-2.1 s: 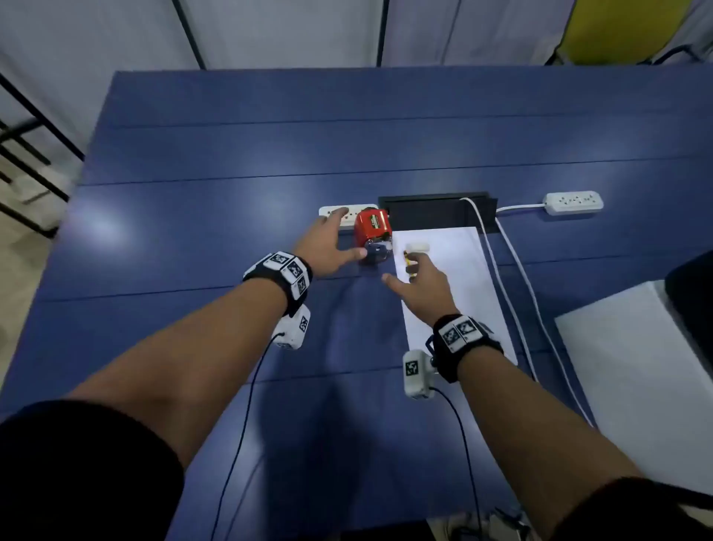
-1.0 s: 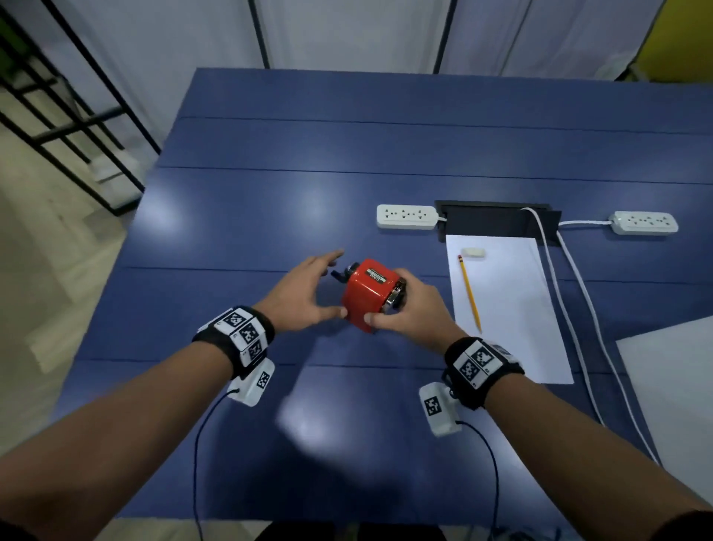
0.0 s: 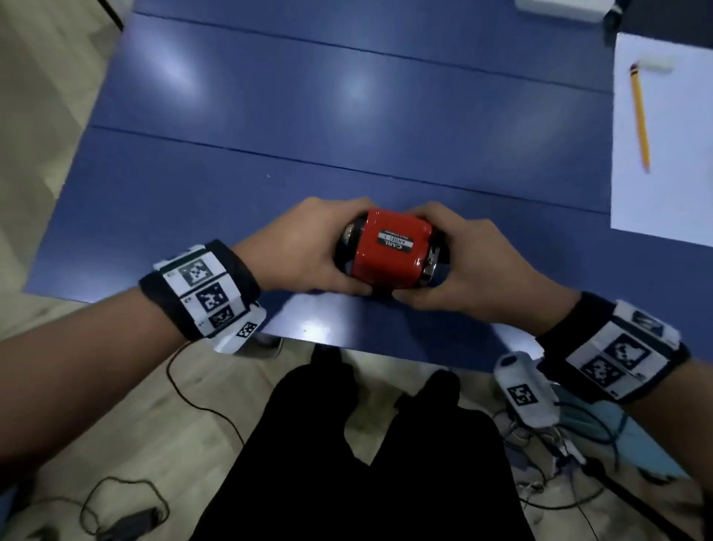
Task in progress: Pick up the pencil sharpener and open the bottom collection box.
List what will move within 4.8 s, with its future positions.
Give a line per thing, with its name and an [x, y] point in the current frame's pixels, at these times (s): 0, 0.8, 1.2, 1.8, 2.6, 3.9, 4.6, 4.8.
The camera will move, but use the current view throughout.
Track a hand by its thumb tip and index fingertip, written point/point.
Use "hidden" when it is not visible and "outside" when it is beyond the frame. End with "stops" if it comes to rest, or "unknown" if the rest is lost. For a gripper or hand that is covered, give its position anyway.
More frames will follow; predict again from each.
left hand: [370, 291]/[380, 227] [348, 276]/[313, 225] [370, 295]/[359, 261] [368, 290]/[362, 257] [368, 295]/[411, 232] [373, 289]/[414, 229] stops
right hand: [398, 297]/[402, 231] [387, 295]/[408, 243] [393, 311]/[408, 243] [387, 314]/[407, 248] [384, 296]/[421, 257] [385, 299]/[422, 262] [397, 309]/[441, 263] [396, 311]/[442, 262]

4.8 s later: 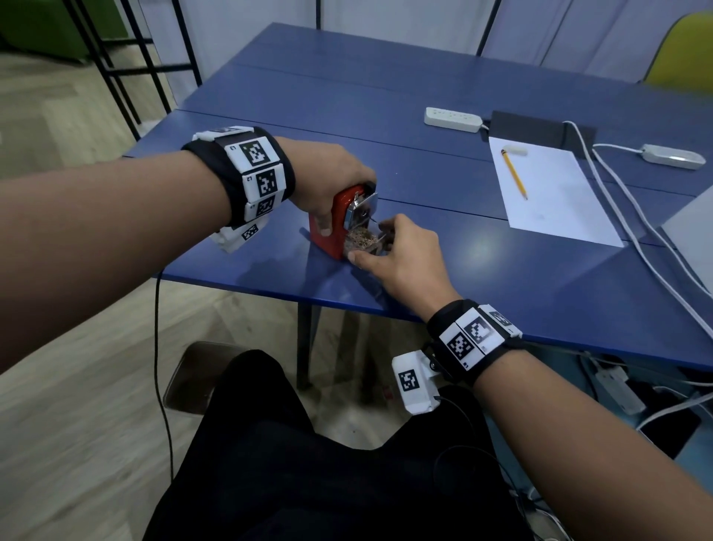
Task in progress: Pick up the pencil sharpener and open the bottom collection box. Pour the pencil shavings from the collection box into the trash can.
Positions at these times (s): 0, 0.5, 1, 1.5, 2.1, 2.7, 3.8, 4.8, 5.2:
red pencil sharpener: [342, 221] [341, 221] [343, 213] [343, 205] stops
clear plastic collection box: [367, 242] [374, 252] [392, 264] [395, 264] [367, 284] [314, 332] [200, 343] [212, 369] [208, 377]
left hand: [329, 233]/[362, 189] [332, 235]/[363, 190] [340, 228]/[363, 178] [380, 268]/[377, 211] [357, 309]/[359, 250] [305, 367]/[300, 303] [164, 372]/[174, 331] [169, 389]/[179, 386] [168, 392]/[178, 393]
right hand: [348, 250]/[384, 225] [363, 265]/[399, 241] [387, 281]/[416, 250] [385, 286]/[420, 242] [369, 307]/[387, 258] [339, 322]/[338, 311] [214, 337]/[214, 344] [210, 373]/[225, 363] [215, 387]/[219, 373]

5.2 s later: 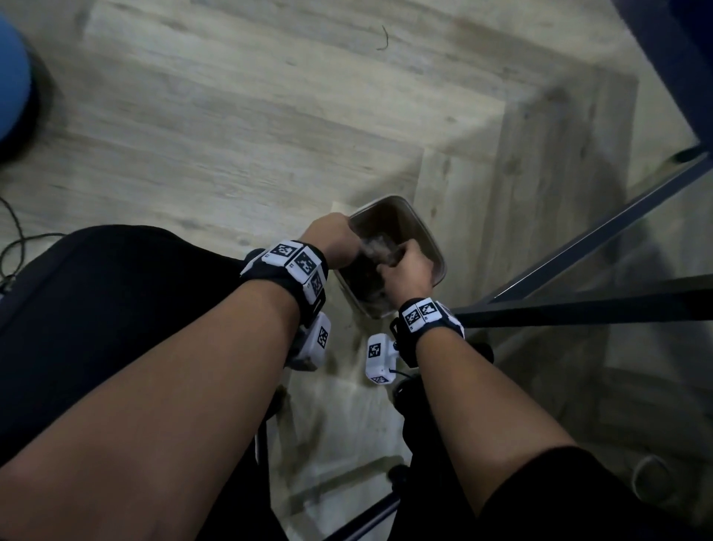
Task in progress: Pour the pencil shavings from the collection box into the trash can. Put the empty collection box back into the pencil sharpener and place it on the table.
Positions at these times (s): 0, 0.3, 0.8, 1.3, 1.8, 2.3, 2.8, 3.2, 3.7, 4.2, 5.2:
clear plastic collection box: [382, 250] [380, 252] [385, 252] [386, 249] [380, 253] [381, 250] [384, 247] [396, 248] [469, 267] [627, 526] hidden
left hand: [346, 243]/[350, 248] [349, 245]/[355, 248] [357, 246]/[356, 251] [351, 244]/[355, 249] [350, 244]/[354, 246] [352, 244]/[355, 242] [352, 245]/[358, 243] [358, 239]/[360, 230] [435, 301]/[455, 212] outside/[622, 465] unknown
right hand: [380, 269]/[394, 256] [383, 271]/[395, 259] [384, 269]/[398, 259] [386, 268]/[396, 257] [385, 272]/[390, 258] [386, 269]/[392, 253] [393, 269]/[398, 254] [397, 269]/[410, 254] [488, 275]/[499, 266] outside/[655, 508] unknown

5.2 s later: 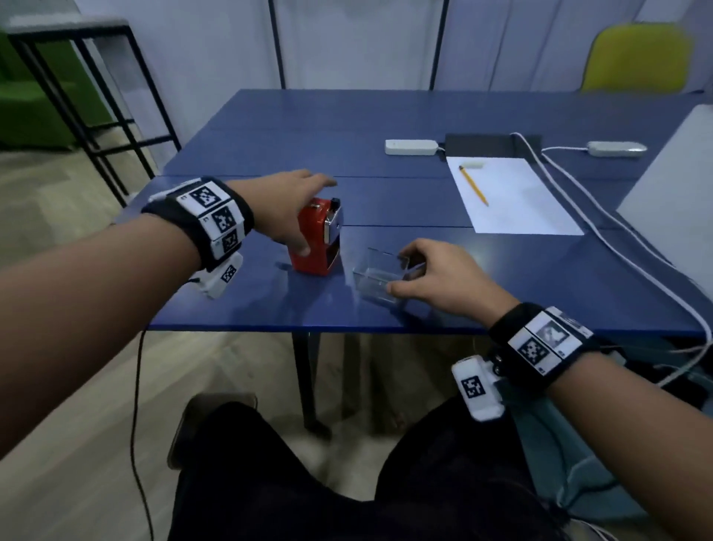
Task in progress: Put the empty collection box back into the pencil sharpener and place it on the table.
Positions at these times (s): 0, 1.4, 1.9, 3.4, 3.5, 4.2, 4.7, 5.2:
red pencil sharpener: [317, 235] [332, 243] [328, 241] [330, 241] [329, 240] [330, 248] [338, 241] [384, 233]
clear plastic collection box: [381, 277] [364, 261] [361, 257] hidden hidden [339, 273] [339, 268] [384, 256]
left hand: [306, 257]/[330, 182] [328, 268]/[350, 224] [316, 282]/[323, 242] [317, 280]/[327, 240] [317, 280]/[327, 240] [323, 290]/[305, 251] [329, 287]/[329, 248] [375, 277]/[370, 243]
right hand: [388, 287]/[400, 259] [359, 267]/[370, 240] [367, 276]/[373, 231] [341, 278]/[344, 246] [341, 278]/[344, 240] [350, 292]/[360, 261] [339, 283]/[347, 230] [380, 273]/[394, 227]

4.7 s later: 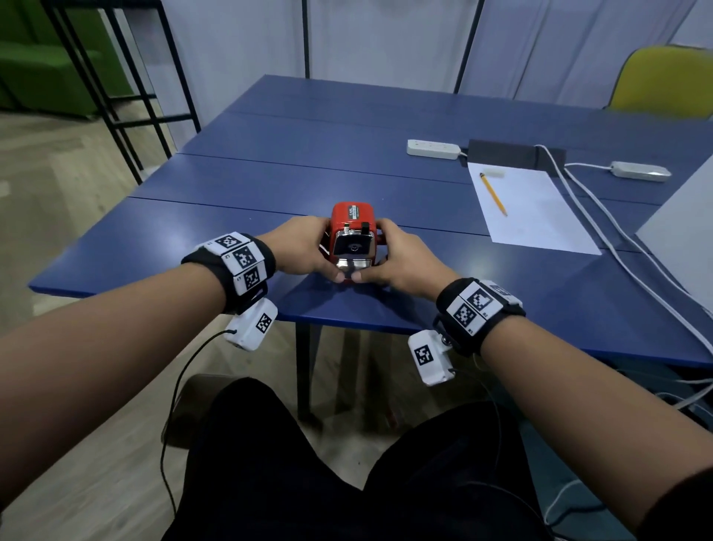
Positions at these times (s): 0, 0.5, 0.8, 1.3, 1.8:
red pencil sharpener: [353, 236] [402, 231] [437, 192] [456, 158] [453, 151]
clear plastic collection box: [353, 264] [400, 257] [428, 216] [451, 175] [449, 168]
left hand: [342, 282]/[345, 243] [388, 276]/[387, 242] [405, 245]/[393, 207] [389, 250]/[381, 226] [389, 255]/[386, 217]
right hand: [353, 279]/[365, 226] [394, 273]/[412, 228] [427, 222]/[443, 185] [448, 179]/[464, 151] [449, 174]/[457, 147]

